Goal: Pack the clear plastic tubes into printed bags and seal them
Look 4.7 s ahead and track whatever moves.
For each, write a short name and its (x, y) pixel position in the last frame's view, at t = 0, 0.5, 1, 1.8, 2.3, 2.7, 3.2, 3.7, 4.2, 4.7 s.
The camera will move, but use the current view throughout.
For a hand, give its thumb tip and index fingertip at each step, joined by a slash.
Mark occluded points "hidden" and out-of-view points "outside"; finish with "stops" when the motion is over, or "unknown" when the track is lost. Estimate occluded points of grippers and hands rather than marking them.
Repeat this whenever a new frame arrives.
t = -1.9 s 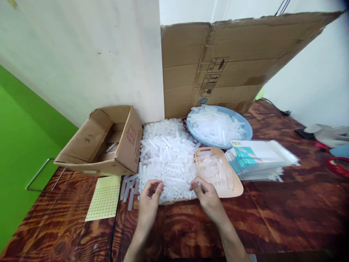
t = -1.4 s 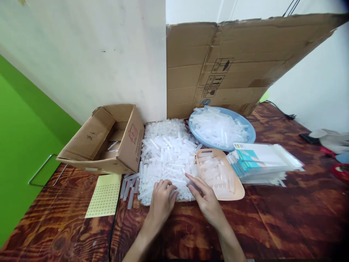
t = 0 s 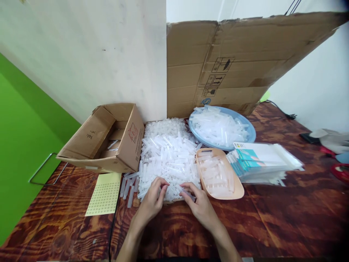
clear plastic tube: (188, 194) (179, 194) (176, 198) (182, 197) (185, 197) (188, 198) (187, 198) (186, 198) (183, 199) (183, 200)
left hand: (165, 186)/(169, 186) (162, 181)/(163, 179) (167, 192)/(169, 194) (162, 185)/(165, 181) (169, 195)/(173, 201) (172, 201)/(174, 190) (172, 201)/(173, 194) (173, 202)/(174, 198) (170, 196)/(171, 208) (172, 198)/(173, 207)
right hand: (182, 192)/(180, 187) (173, 192)/(171, 189) (174, 197)/(174, 199) unknown

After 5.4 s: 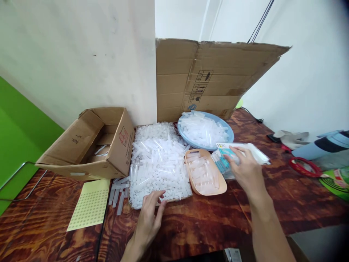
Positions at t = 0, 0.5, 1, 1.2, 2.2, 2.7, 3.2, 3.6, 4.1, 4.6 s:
white and teal printed bag: (243, 153) (208, 166) (154, 199) (157, 215) (152, 206) (159, 207) (157, 214) (154, 206) (168, 228) (170, 228)
clear plastic tube: (232, 155) (208, 169) (185, 182) (176, 180) hidden hidden hidden hidden hidden hidden
clear plastic tube: hidden hidden hidden hidden (197, 176) (172, 183) (163, 203) hidden hidden hidden
white adhesive backing strip: hidden hidden (160, 169) (159, 175) (154, 201) hidden hidden hidden hidden (159, 198)
left hand: (163, 202)/(166, 193) (157, 192)/(168, 189) (149, 201)/(148, 207) (150, 211)/(148, 218) (147, 210)/(147, 202) (154, 204)/(154, 207) (152, 207)/(150, 212) (149, 200)/(151, 196) (159, 200)/(164, 190) (159, 195)/(165, 196)
right hand: (227, 156)/(227, 152) (212, 183)/(205, 180) (182, 183)/(177, 177) (175, 179)/(173, 173) (200, 176)/(194, 176) (177, 178)/(178, 176) (181, 185)/(165, 199) (182, 182)/(168, 181) (163, 186)/(159, 186) (162, 199)/(161, 208)

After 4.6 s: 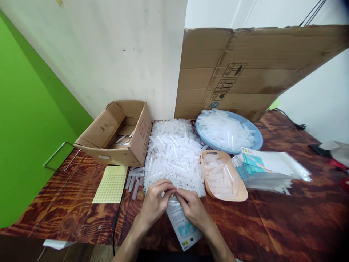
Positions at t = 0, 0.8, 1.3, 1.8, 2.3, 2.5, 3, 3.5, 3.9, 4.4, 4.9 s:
white and teal printed bag: (183, 222) (187, 209) (180, 201) (174, 193) (167, 184) (170, 183) (170, 190) (172, 190) (171, 188) (170, 190) (171, 196)
white adhesive backing strip: (173, 191) (120, 125) hidden hidden hidden hidden hidden hidden hidden hidden hidden
left hand: (173, 189)/(179, 191) (113, 124)/(115, 125) (159, 170)/(163, 165) unknown
right hand: (176, 193)/(174, 201) (189, 188)/(184, 183) unknown

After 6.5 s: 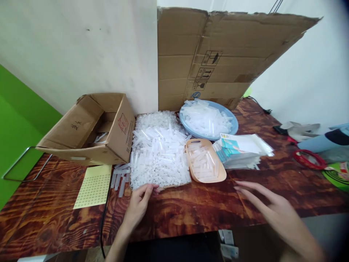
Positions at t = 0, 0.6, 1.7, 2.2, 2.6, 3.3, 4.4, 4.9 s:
white and teal printed bag: (245, 144) (245, 144) (151, 176) (161, 195) (160, 195) (157, 205) (155, 215) (155, 215)
clear plastic tube: hidden (208, 155) (173, 178) (179, 161) (171, 171) (162, 203) (157, 218) (157, 218)
clear plastic tube: hidden hidden hidden hidden hidden hidden (170, 175) (167, 182)
white adhesive backing strip: hidden hidden (145, 143) (167, 156) (171, 162) (176, 180) (174, 200) (174, 200)
left hand: (153, 185)/(159, 185) (156, 182)/(161, 181) (147, 173)/(152, 173) (158, 185)/(163, 188) (156, 178)/(159, 187) (152, 187)/(149, 201) (148, 177)/(150, 178) (151, 177)/(152, 179)
right hand: (230, 183)/(226, 178) (207, 156)/(207, 153) (172, 181)/(166, 170) (184, 152)/(182, 153) (175, 166)/(167, 163) (169, 192)/(163, 194) (169, 173)/(167, 173) (164, 180)/(159, 174)

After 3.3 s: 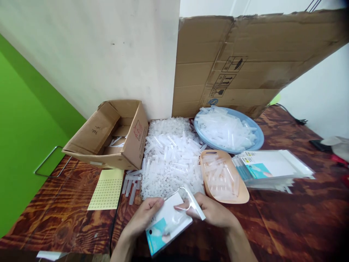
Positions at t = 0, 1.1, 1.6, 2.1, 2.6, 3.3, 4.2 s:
white and teal printed bag: (170, 223) (168, 236) stops
clear plastic tube: (176, 223) (171, 241) stops
clear plastic tube: hidden (184, 189) (180, 196) (185, 194) (180, 200) (178, 209) (195, 193)
white adhesive backing strip: (195, 203) (203, 245) stops
left hand: (164, 201)/(160, 216) (159, 187)/(161, 189) (163, 187)/(163, 189) (158, 203)/(161, 204) (163, 207)/(165, 208) (169, 204)/(170, 206) (150, 156)/(154, 156)
right hand: (184, 211)/(176, 212) (182, 187)/(180, 187) (177, 193)/(171, 186) (183, 193)/(179, 188) (177, 201)/(172, 196) (174, 207)/(172, 210) (187, 189)/(184, 187)

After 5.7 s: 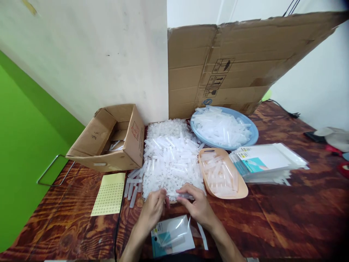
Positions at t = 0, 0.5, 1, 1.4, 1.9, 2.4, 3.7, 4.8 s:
white and teal printed bag: (172, 236) (172, 236) (175, 234) (171, 230) (173, 233) (167, 217) (180, 227) (173, 187)
clear plastic tube: (185, 196) (179, 199) (205, 199) (202, 198) (178, 226) hidden hidden hidden
white adhesive backing strip: (202, 235) (202, 235) (199, 228) (189, 216) (195, 208) (184, 190) (140, 163) hidden
left hand: (170, 192)/(173, 199) (170, 198)/(172, 207) (171, 233)/(171, 214) (168, 243)/(166, 231) (171, 240)/(173, 219) (168, 221)/(169, 204) (137, 159)/(141, 160) (169, 198)/(167, 175)
right hand: (178, 195)/(177, 194) (174, 201)/(173, 200) (195, 198)/(198, 197) (203, 195)/(208, 185) (187, 216)/(177, 219) (193, 201)/(178, 209) (180, 194)/(174, 193) (186, 185)/(180, 172)

